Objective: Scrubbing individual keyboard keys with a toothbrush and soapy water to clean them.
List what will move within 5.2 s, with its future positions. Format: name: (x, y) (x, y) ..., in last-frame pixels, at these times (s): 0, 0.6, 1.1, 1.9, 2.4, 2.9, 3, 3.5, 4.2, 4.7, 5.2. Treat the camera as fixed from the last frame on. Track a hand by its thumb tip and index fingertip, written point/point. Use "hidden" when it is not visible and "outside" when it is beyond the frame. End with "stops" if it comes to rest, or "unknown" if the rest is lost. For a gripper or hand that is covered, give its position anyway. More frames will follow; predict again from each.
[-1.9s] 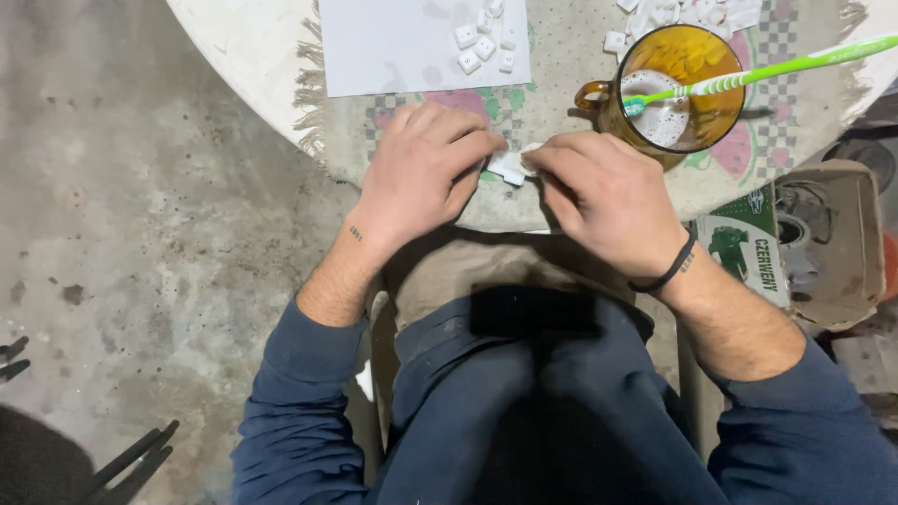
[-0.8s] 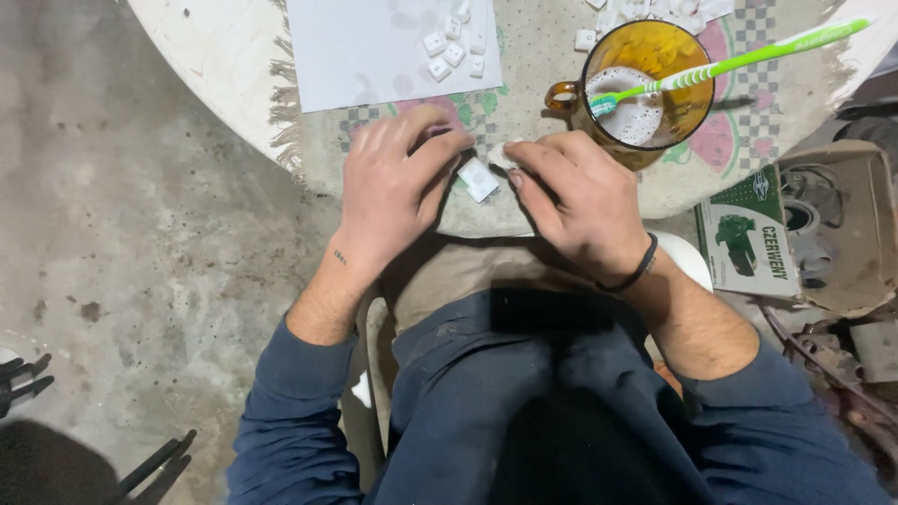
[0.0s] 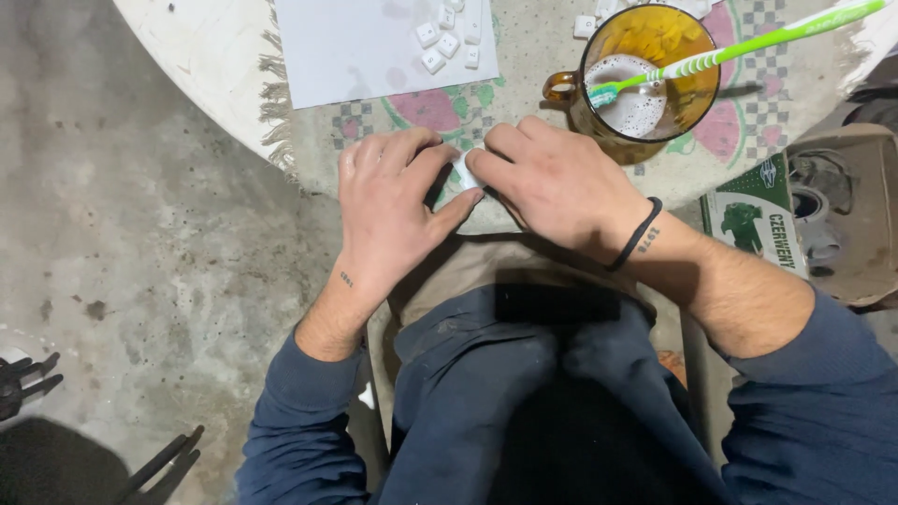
large white Enter keycap: (466, 173) (470, 174) (477, 184) (484, 187) (463, 136) (471, 142) (473, 143) (464, 173) (456, 187) (452, 179) (453, 175)
small crumpled white wipe: (474, 151) (475, 151) (500, 170) (524, 194) (524, 195) (525, 197) (525, 196) (533, 194) (451, 170) (506, 225) (497, 197)
left hand: (475, 193)/(451, 153) (468, 198)/(451, 157) (459, 187)/(458, 154) (474, 201)/(488, 157) (449, 147)/(436, 93) (472, 159)/(475, 98) (470, 158)/(477, 101) (458, 206)/(463, 134) (456, 204)/(444, 156) stops
right hand: (493, 192)/(478, 166) (487, 187)/(472, 158) (513, 190)/(503, 170) (533, 203)/(524, 184) (536, 204)/(526, 186) (538, 206)/(529, 189) (538, 206)/(528, 188) (541, 199)/(540, 182) (469, 181)/(459, 160) (519, 228)/(512, 223) (500, 217)/(506, 182)

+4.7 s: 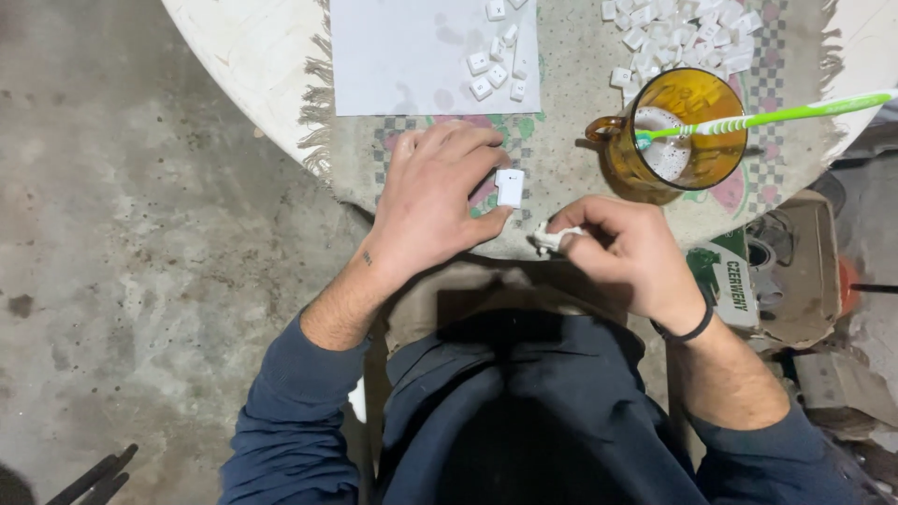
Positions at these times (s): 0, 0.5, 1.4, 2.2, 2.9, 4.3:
small crumpled white wipe: (551, 237) (552, 210) (508, 172) (516, 172) (559, 216) (527, 211)
right hand: (566, 241)/(556, 236) (553, 229)/(564, 196) (518, 189)/(521, 171) (529, 188)/(520, 166) (577, 237)/(572, 216) (547, 230)/(544, 212)

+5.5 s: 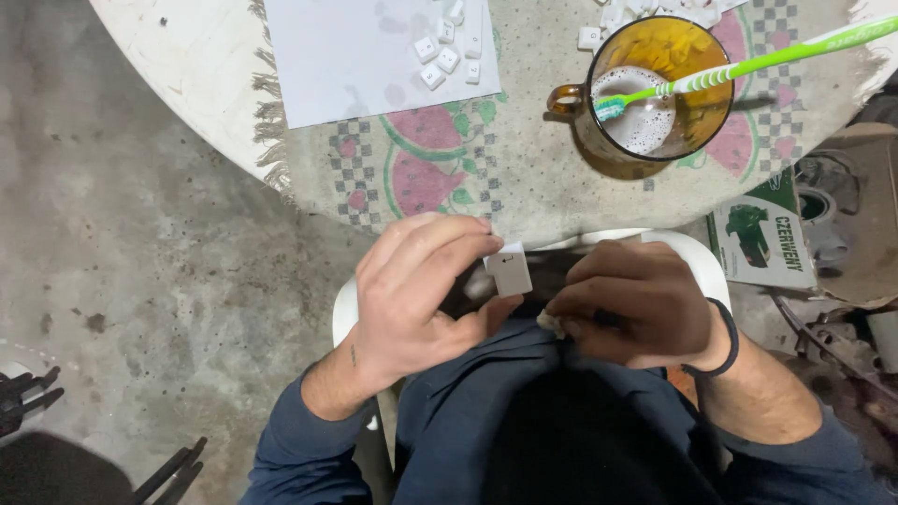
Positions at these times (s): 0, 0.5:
large white Enter keycap: (508, 269) (472, 259)
small crumpled white wipe: (551, 321) (508, 290)
left hand: (504, 291)/(487, 242) (469, 264)/(449, 244)
right hand: (566, 324)/(557, 307) (529, 286)/(532, 272)

